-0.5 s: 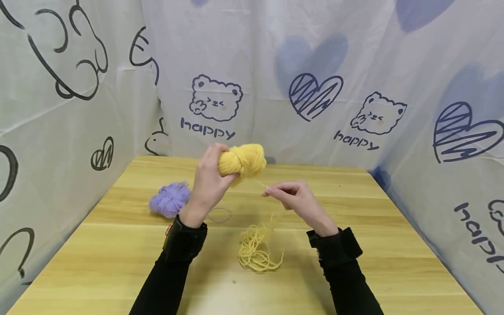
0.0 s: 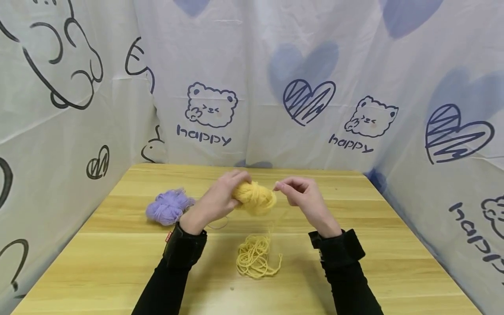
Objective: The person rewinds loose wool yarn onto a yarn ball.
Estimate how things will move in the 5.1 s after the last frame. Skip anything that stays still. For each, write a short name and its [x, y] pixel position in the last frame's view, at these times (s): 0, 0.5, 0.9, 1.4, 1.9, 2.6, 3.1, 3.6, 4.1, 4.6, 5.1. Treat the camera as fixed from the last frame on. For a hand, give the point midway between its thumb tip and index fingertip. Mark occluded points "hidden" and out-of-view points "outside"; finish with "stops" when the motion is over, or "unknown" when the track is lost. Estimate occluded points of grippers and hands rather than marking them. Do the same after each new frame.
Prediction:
yellow yarn ball: [254, 197] [261, 208] [259, 192] [243, 166] [248, 181] [262, 203] [251, 174] [243, 168] [255, 192] [264, 203] [261, 187]
loose tangle of yellow yarn: [256, 256] [256, 261] [255, 259] [256, 257] [257, 260] [265, 259] [269, 257] [275, 254] [288, 240] [286, 244] [282, 247]
left hand: [244, 194] [250, 205] [245, 191] [232, 169] [237, 180] [250, 199] [236, 174] [232, 170] [240, 189] [250, 200] [245, 188]
right hand: [275, 188] [267, 192] [266, 195] [257, 199] [269, 196] [269, 193] [266, 198] [267, 199] [278, 193] [277, 190] [274, 191]

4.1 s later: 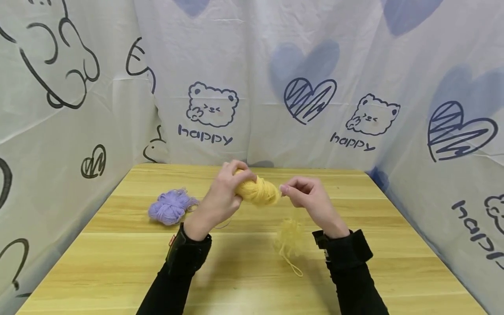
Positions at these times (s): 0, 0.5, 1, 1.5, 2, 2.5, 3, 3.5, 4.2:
yellow yarn ball: [257, 191] [266, 202] [263, 186] [241, 159] [243, 162] [267, 204] [253, 172] [234, 156] [255, 202]
loose tangle of yellow yarn: [290, 239] [287, 243] [284, 246] stops
left hand: [242, 188] [252, 199] [246, 187] [226, 164] [230, 168] [252, 199] [237, 174] [221, 162] [242, 197]
right hand: [279, 192] [278, 189] [275, 190] [271, 194] [272, 195] [278, 190] [269, 196] [266, 198] [283, 190]

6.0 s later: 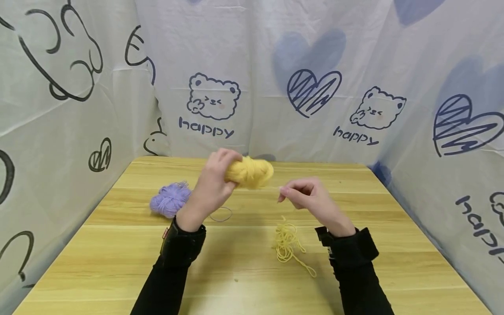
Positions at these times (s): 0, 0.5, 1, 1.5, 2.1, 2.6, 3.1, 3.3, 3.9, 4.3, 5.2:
yellow yarn ball: [248, 171] [269, 213] [264, 197] [244, 161] [233, 151] [248, 173] [268, 206] [270, 206] [250, 162] [230, 147] [255, 179]
left hand: [236, 172] [255, 204] [250, 194] [225, 164] [221, 156] [237, 169] [253, 196] [258, 197] [234, 162] [216, 149] [242, 176]
right hand: [279, 195] [291, 185] [275, 191] [275, 196] [275, 196] [277, 194] [289, 181] [285, 181] [275, 187] [274, 187] [283, 190]

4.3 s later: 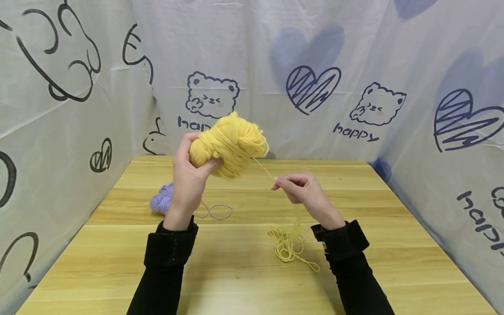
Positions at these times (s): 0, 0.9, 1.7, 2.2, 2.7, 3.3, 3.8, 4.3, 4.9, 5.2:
yellow yarn ball: [229, 146] [255, 178] [264, 201] [250, 164] [240, 153] [246, 157] [256, 175] [266, 191] [275, 199] [278, 197]
loose tangle of yellow yarn: [287, 244] [290, 243] [290, 243] [287, 243] [288, 243] [289, 242] [288, 239] [292, 237] stops
left hand: [215, 148] [242, 175] [254, 193] [236, 163] [226, 152] [236, 158] [246, 174] [253, 186] [266, 195] [267, 194]
right hand: [274, 185] [283, 189] [286, 177] [274, 184] [271, 187] [272, 194] [280, 190] [293, 182] [310, 171] [300, 170]

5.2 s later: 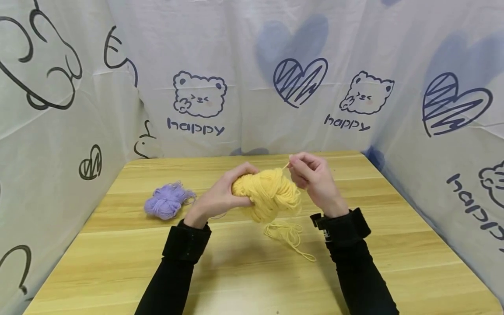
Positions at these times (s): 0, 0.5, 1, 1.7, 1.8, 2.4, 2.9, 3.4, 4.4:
yellow yarn ball: [267, 192] [248, 156] [202, 139] [248, 160] [256, 167] [268, 191] [259, 170] [229, 145] [263, 182]
loose tangle of yellow yarn: [285, 233] [282, 236] [278, 235] [279, 238] [280, 237] [283, 237] [279, 239] [277, 240] [279, 235]
left hand: [255, 190] [238, 161] [198, 147] [240, 164] [247, 171] [260, 189] [251, 170] [226, 147] [256, 182]
right hand: [287, 164] [258, 180] [243, 204] [282, 184] [289, 179] [286, 168] [265, 178] [249, 195] [286, 178]

